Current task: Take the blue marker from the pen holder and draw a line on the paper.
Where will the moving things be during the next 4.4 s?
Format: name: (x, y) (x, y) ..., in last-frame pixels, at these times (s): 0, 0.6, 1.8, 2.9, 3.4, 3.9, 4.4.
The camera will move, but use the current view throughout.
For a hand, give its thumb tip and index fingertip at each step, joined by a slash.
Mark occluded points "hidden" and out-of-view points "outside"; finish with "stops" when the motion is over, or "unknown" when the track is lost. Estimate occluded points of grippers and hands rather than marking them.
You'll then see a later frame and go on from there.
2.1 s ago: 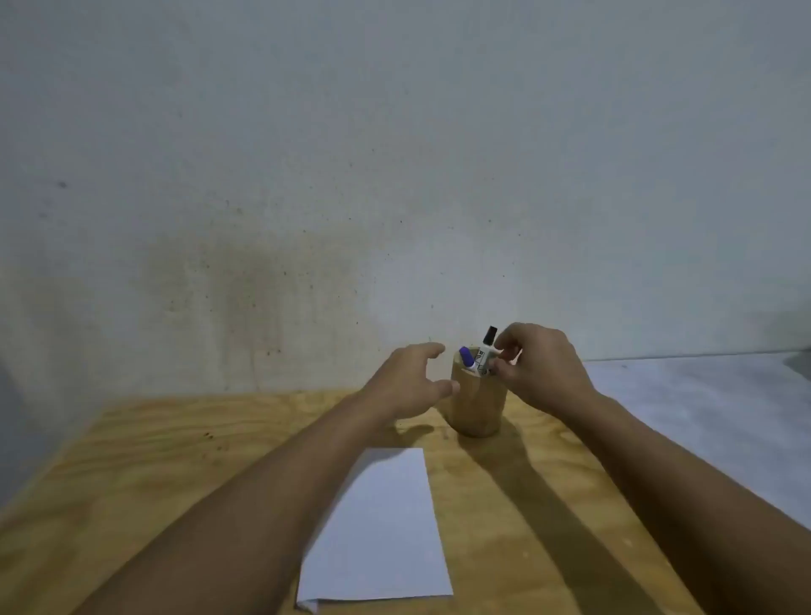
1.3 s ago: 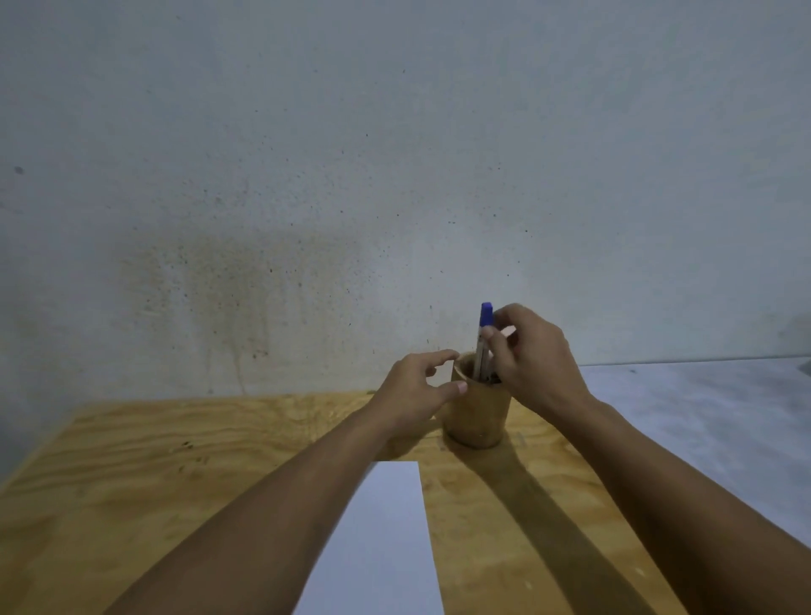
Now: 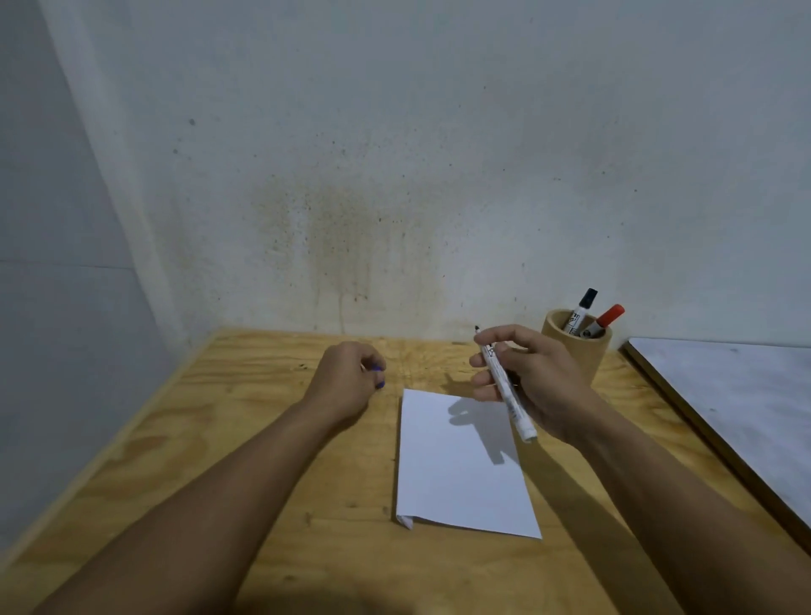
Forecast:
blue marker: (507, 389) (480, 346) (516, 368) (520, 379) (517, 380) (533, 376) (532, 367)
blue marker cap: (378, 377) (388, 376) (388, 376) (388, 376) (388, 376) (388, 376) (428, 371)
left hand: (380, 375)/(384, 372) (414, 440)/(408, 406) (481, 456)/(465, 403) (485, 463)/(469, 411) (486, 464)/(469, 409) (477, 447)/(463, 398) (430, 378)/(432, 368)
right hand: (499, 347)/(477, 346) (440, 357)/(432, 365) (476, 384)/(481, 383) (476, 393)/(483, 394) (474, 394)/(481, 396) (487, 385)/(494, 385) (497, 365)/(503, 358)

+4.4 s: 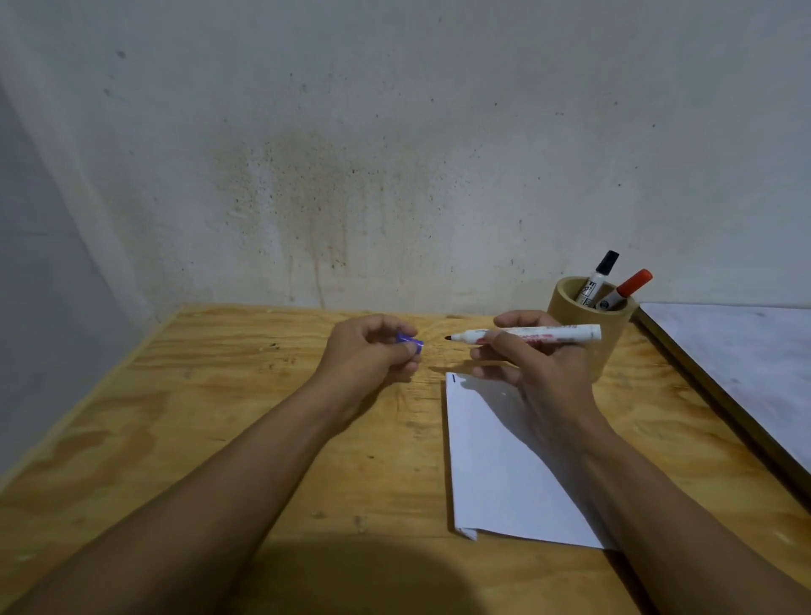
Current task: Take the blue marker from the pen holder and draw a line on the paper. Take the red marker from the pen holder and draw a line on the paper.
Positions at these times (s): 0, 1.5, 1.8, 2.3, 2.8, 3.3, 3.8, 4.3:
blue marker: (525, 335) (654, 261) (613, 268) (619, 287) stops
red marker: (620, 293) (620, 293) (620, 293) (625, 274) (709, 149) (567, 320) (555, 364) (533, 321)
blue marker cap: (409, 342) (715, 212) (622, 234) (629, 274) stops
red marker cap: (635, 281) (635, 281) (635, 281) (631, 269) (782, 49) (505, 281) (377, 341) hidden
left hand: (411, 351)/(413, 339) (556, 328)/(568, 297) (535, 329)/(567, 283) (532, 331)/(565, 282) (556, 327)/(566, 274) (495, 286)/(501, 269) (382, 346)/(384, 338) (431, 357)/(422, 330)
right hand: (486, 334)/(493, 325) (653, 230)/(655, 228) (592, 257)/(607, 229) (608, 293)/(601, 272) (743, 80)/(773, 43) (528, 302)/(525, 283) (530, 314)/(512, 318) (486, 327)/(475, 321)

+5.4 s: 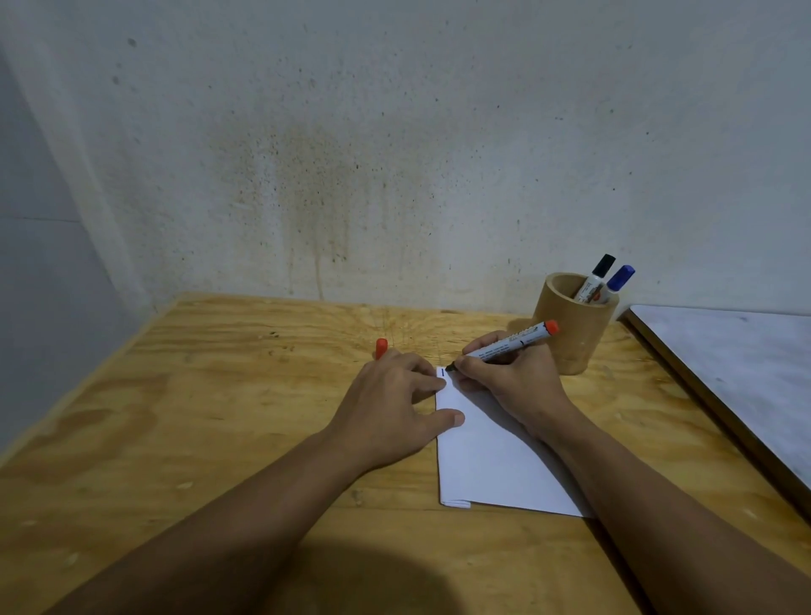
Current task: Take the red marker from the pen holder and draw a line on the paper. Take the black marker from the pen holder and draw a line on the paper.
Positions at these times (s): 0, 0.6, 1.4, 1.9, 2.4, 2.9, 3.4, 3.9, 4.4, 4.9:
red marker: (504, 346) (511, 352) (547, 307) (570, 301) (645, 267) (673, 211) (612, 256) (574, 269) stops
red marker cap: (381, 347) (381, 347) (439, 319) (482, 310) (560, 288) (601, 254) (636, 225) (581, 253) stops
left hand: (465, 410)/(447, 371) (469, 416)/(450, 375) (434, 329)/(438, 318) (475, 321)/(480, 314) (545, 304)/(534, 288) (576, 287)/(544, 267) (577, 290)/(542, 269) (574, 292)/(545, 273) (566, 283)/(542, 276) (557, 284)/(538, 271)
right hand: (459, 361)/(466, 358) (464, 369)/(471, 367) (503, 306)/(508, 309) (532, 299)/(534, 301) (609, 258)/(584, 277) (680, 219)/(672, 229) (612, 248)/(604, 228) (601, 236)/(600, 250) (603, 240)/(581, 248) (595, 233)/(584, 258)

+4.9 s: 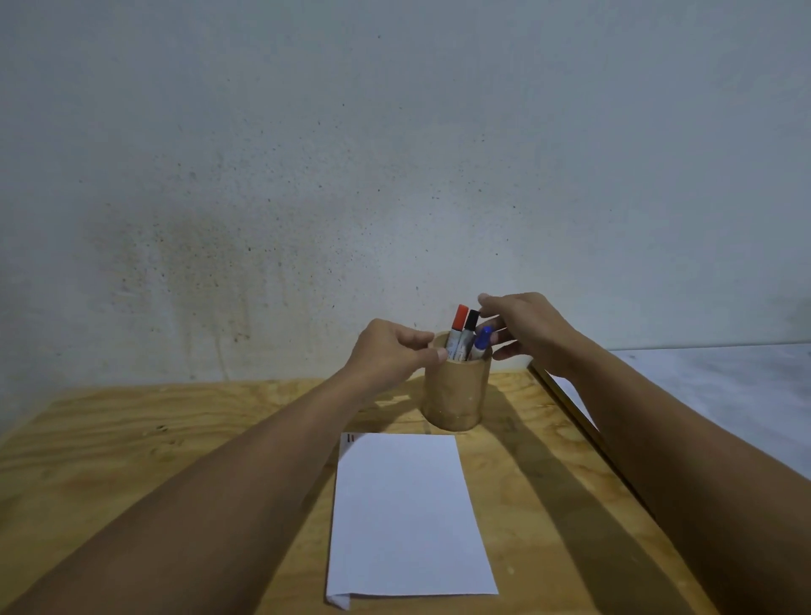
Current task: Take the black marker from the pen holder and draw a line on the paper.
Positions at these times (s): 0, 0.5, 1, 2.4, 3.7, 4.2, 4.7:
black marker: (466, 337) (466, 337) (446, 339) (342, 396) (399, 400) (393, 408) (396, 415)
black marker cap: (471, 320) (471, 320) (456, 321) (325, 372) hidden (295, 417) (295, 417)
left hand: (448, 350)/(434, 336) (418, 359)/(429, 341) (427, 355)/(430, 340) (321, 363)/(325, 365) (358, 450)/(354, 425) (360, 476)/(350, 434) (362, 481)/(352, 439)
right hand: (479, 298)/(476, 320) (464, 338)/(466, 328) (463, 318)/(459, 316) (367, 398)/(371, 384) (368, 419)/(378, 415) (368, 430)/(371, 429) (368, 435)/(370, 436)

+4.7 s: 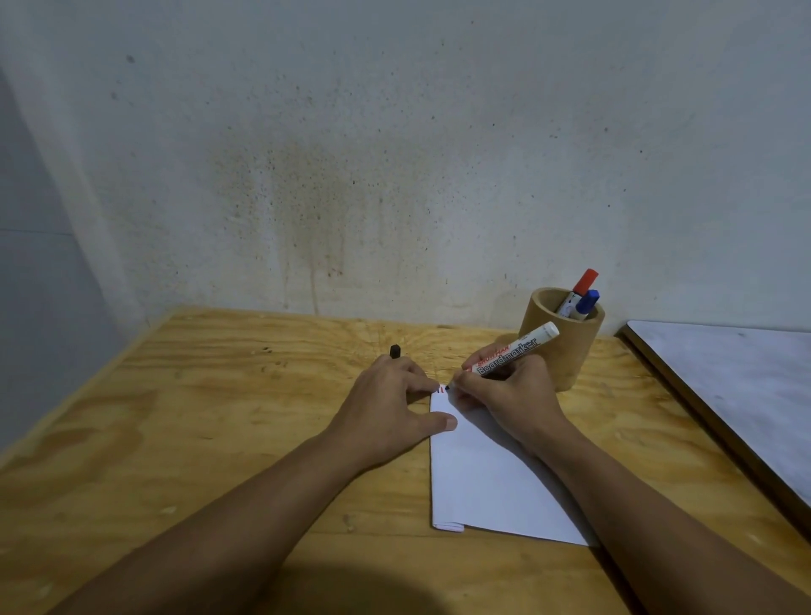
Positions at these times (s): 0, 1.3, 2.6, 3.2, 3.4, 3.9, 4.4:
blue marker: (579, 312) (579, 312) (579, 312) (579, 312) (579, 312) (579, 312) (597, 290)
black marker: (506, 355) (521, 352) (563, 208) (588, 271) (578, 281) (570, 291) (570, 291)
blue marker cap: (588, 302) (588, 302) (588, 302) (588, 302) (588, 302) (588, 302) (613, 271)
black marker cap: (395, 351) (420, 359) hidden (628, 233) (606, 251) (579, 275) (579, 275)
left hand: (459, 416)/(445, 377) (411, 366)/(417, 353) (456, 392)/(448, 365) (552, 310)/(536, 275) (557, 310)/(548, 289) (549, 312)/(536, 289) (549, 316)/(537, 290)
right hand: (462, 376)/(465, 377) (483, 350)/(479, 355) (596, 231)/(587, 255) (606, 244)/(614, 222) (586, 252)/(603, 240) (606, 269)/(577, 263) (604, 278)/(599, 257)

